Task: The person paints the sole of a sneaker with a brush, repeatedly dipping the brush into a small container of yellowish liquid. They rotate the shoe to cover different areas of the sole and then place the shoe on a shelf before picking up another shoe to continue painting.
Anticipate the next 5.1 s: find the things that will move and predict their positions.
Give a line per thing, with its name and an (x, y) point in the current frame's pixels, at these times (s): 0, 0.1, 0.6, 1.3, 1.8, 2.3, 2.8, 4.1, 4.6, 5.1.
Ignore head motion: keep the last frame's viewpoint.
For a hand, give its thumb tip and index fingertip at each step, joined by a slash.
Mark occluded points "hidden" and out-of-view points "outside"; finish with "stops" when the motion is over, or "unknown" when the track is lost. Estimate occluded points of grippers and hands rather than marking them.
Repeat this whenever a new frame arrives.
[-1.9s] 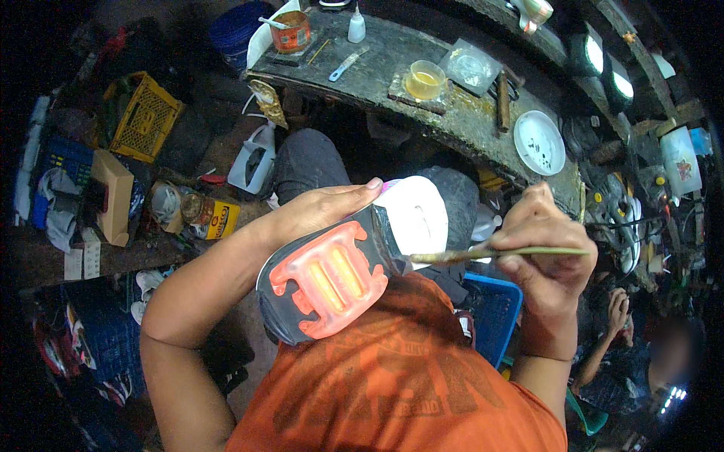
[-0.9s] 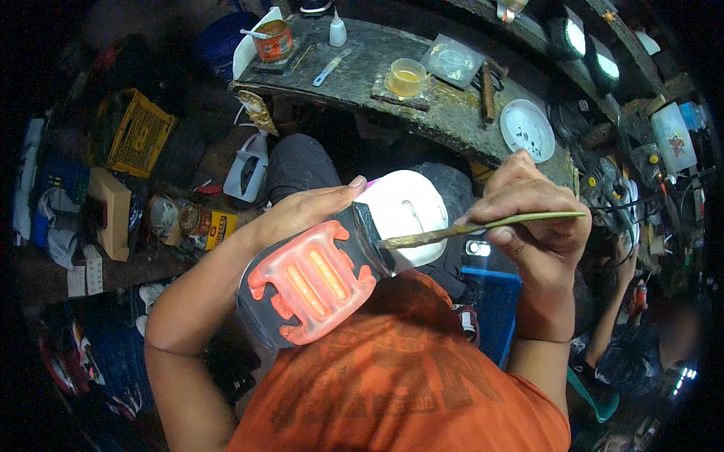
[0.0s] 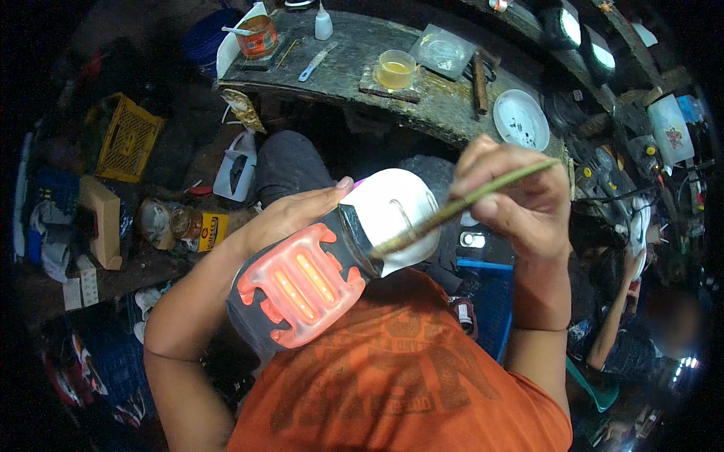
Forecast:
multicolored sneaker with white and orange sole: (335, 255) (337, 258) (330, 259) (332, 267) (313, 235) (227, 194) (269, 173) (260, 157) (258, 159) (253, 154)
glue brush with yellow-green handle: (462, 206) (441, 206) (448, 210) (443, 212) (439, 229) (415, 48) (428, 52) (446, 209) (444, 224) (443, 235)
left hand: (345, 185)/(367, 209) (344, 187)/(369, 207) (327, 238)/(344, 198) (333, 201)/(357, 211) (280, 180)/(319, 194) (195, 192)/(251, 179) (218, 172)/(286, 170) (195, 216)/(257, 174) (218, 227)/(240, 174) (234, 243)/(214, 169)
right hand: (464, 219)/(453, 192) (451, 209)/(436, 191) (456, 224)/(442, 207) (446, 227)/(431, 211) (434, 232)/(430, 214) (410, 50)/(413, 44) (429, 47)/(427, 53) (442, 216)/(453, 188) (433, 230)/(444, 208) (423, 238)/(439, 220)

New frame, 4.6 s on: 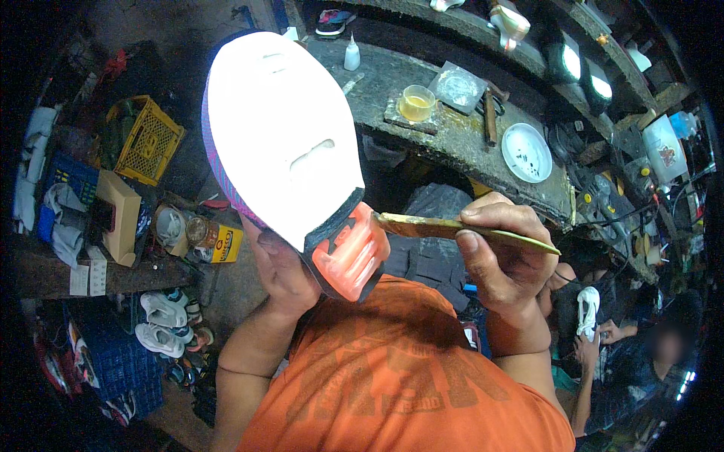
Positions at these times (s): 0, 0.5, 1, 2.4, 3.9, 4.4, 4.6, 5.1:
multicolored sneaker with white and orange sole: (303, 172) (303, 166) (300, 166) (323, 169) (348, 194) (359, 199) (364, 204) (374, 207)
glue brush with yellow-green handle: (464, 231) (464, 239) (461, 244) (447, 275) (456, 229) (455, 222) (457, 224) (466, 233)
left hand: (265, 226)/(282, 184) (282, 239)/(262, 176) (303, 227)/(271, 205) (272, 212)/(251, 176) (321, 207)/(321, 161) (334, 198)/(348, 160) (335, 195)/(349, 159) (341, 190)/(359, 157)
right hand: (454, 236)/(465, 217) (446, 243)/(461, 226) (447, 250)/(460, 230) (431, 282)/(442, 260) (461, 232)/(464, 210) (456, 227)/(459, 204) (460, 229)/(461, 208) (470, 243)/(472, 219)

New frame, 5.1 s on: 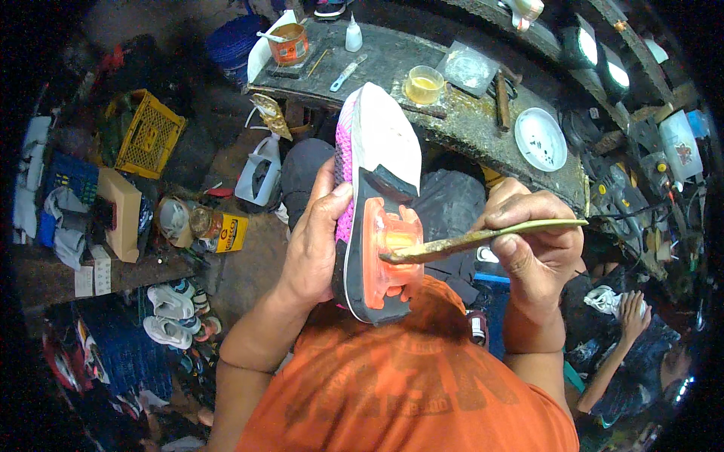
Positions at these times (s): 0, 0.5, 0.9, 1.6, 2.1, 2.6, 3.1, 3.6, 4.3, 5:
multicolored sneaker with white and orange sole: (377, 201) (382, 206) (390, 217) (384, 225) (385, 224) (390, 229) (397, 233) (397, 235) (396, 230) (373, 204)
glue brush with yellow-green handle: (480, 237) (486, 266) (486, 268) (483, 258) (491, 266) (517, 277) (515, 281) (524, 287) (536, 280) (551, 263)
left hand: (339, 184)/(361, 145) (339, 178)/(378, 176) (356, 191)/(395, 184) (350, 193)/(396, 206) (352, 191)/(400, 209) (358, 193)/(406, 209) (366, 196)/(417, 216) (367, 198)/(415, 218) (365, 196)/(411, 215) (314, 195)/(387, 192)
right hand: (484, 249)/(486, 222) (474, 281)/(487, 254) (470, 284)/(480, 261) (468, 277)/(476, 250) (474, 285)/(483, 260) (502, 303)/(512, 270) (497, 297)/(502, 277) (509, 307)/(514, 281) (524, 305)/(524, 278) (555, 279)/(562, 246)

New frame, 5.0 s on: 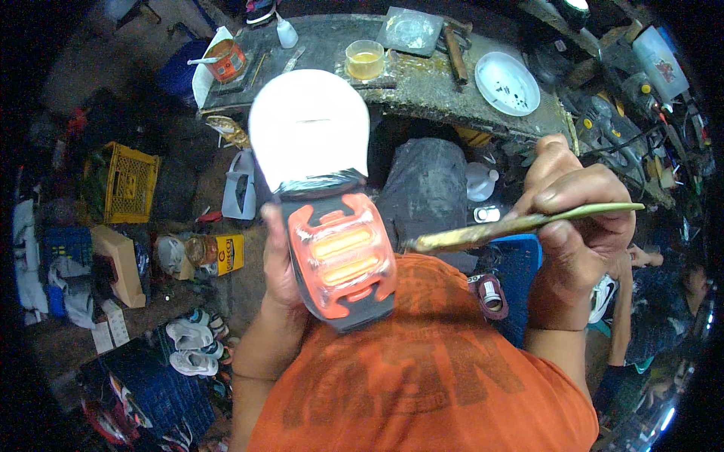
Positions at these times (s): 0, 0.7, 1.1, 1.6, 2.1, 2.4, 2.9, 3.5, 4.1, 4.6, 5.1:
multicolored sneaker with white and orange sole: (322, 198) (304, 251) (312, 233) (309, 235) (309, 232) (312, 233) (321, 232) (289, 235) (289, 234) (291, 234) (278, 193)
glue brush with yellow-green handle: (520, 225) (512, 199) (504, 185) (497, 204) (489, 223) (473, 259) (475, 256) (505, 209) (521, 246) (556, 227) (602, 205)
left hand: (257, 206)/(338, 181) (280, 249)/(276, 216) (314, 237)/(289, 208) (298, 230)/(312, 177) (276, 248)/(303, 157) (273, 247)/(306, 156) (279, 231)/(323, 147) (279, 176)/(380, 150) (290, 175)/(395, 153) (275, 181)/(397, 152) (301, 221)/(288, 176)
right hand: (528, 244)/(532, 199) (508, 213)/(530, 181) (491, 200)/(525, 173) (475, 217)/(514, 194) (467, 246)/(499, 232) (466, 272)/(477, 261) (475, 258)/(480, 245) (483, 224)/(496, 208) (500, 257)/(508, 238) (520, 244)/(538, 226) (595, 231)/(609, 196)

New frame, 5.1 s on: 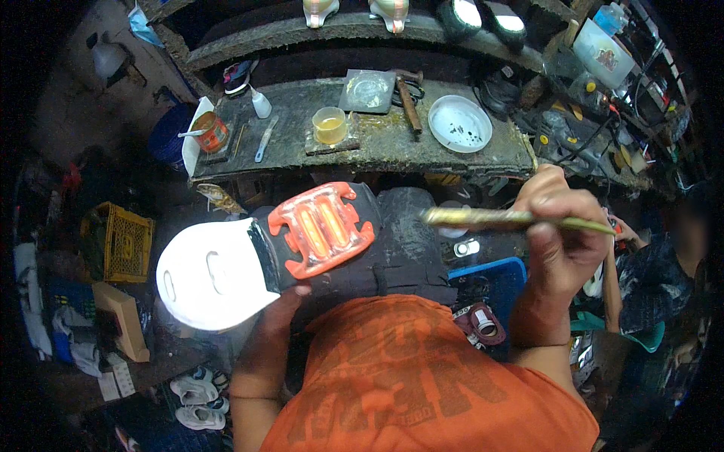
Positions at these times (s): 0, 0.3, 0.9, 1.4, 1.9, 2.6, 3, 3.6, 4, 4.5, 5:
multicolored sneaker with white and orange sole: (267, 253) (264, 233) (209, 255) (245, 244) (281, 256) (298, 254) (270, 241) (297, 261) (296, 268) stops
glue brush with yellow-green handle: (518, 219) (514, 165) (338, 103) (353, 94) (360, 108) (421, 176) (440, 183) (432, 230) (415, 263) (418, 274) (416, 276)
left hand: (289, 276)/(274, 238) (267, 272)/(262, 230) (221, 292)/(203, 257) (230, 277)/(235, 243) (255, 281)/(267, 239) (254, 280)/(277, 233) (305, 309)/(276, 239) (320, 303)/(270, 231) (336, 306)/(278, 260) (340, 314)/(278, 275) (340, 314)/(283, 276)
right hand: (515, 241)/(525, 209) (528, 170)/(525, 149) (336, 108)/(336, 102) (346, 101)/(345, 99) (362, 98)/(355, 97) (469, 173)/(435, 149) (487, 182)/(459, 149) (470, 230)/(459, 194) (428, 265)/(429, 243) (422, 278)/(420, 260) (419, 279)/(418, 261)

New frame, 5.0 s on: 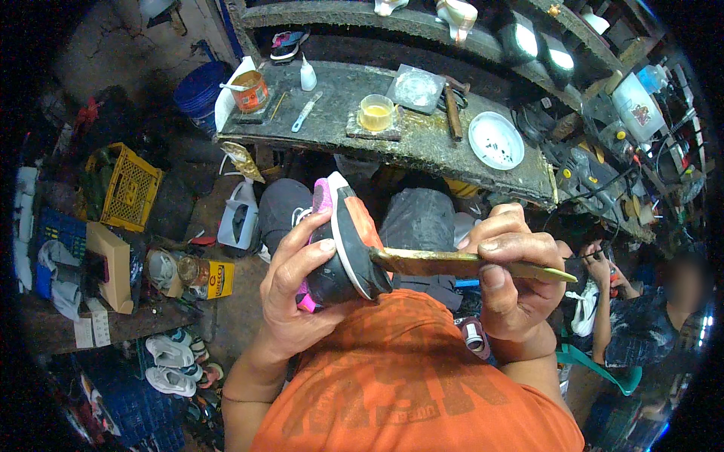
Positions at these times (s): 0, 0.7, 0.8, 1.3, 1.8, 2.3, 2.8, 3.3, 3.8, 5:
multicolored sneaker with white and orange sole: (342, 245) (341, 260) (338, 261) (331, 257) (341, 265) (349, 256) (357, 253) (366, 255) (363, 252) (248, 100)
glue brush with yellow-green handle: (473, 266) (471, 270) (471, 273) (482, 274) (491, 263) (496, 262) (494, 251) (492, 231) (506, 266) (483, 197)
left hand: (367, 297)/(333, 245) (374, 319)/(335, 238) (374, 319)/(330, 236) (362, 319)/(308, 223) (364, 334)/(321, 231) (368, 322)/(331, 213) (364, 315)/(331, 211) (364, 314)/(332, 214) (359, 310)/(325, 210) (182, 195)/(204, 157)
right hand: (470, 270)/(481, 251) (470, 278)/(480, 263) (464, 282)/(478, 266) (487, 302)/(490, 271) (500, 292)/(492, 258) (498, 291)/(490, 252) (507, 282)/(493, 245) (496, 248)/(490, 217) (520, 273)/(503, 243) (514, 183)/(495, 179)

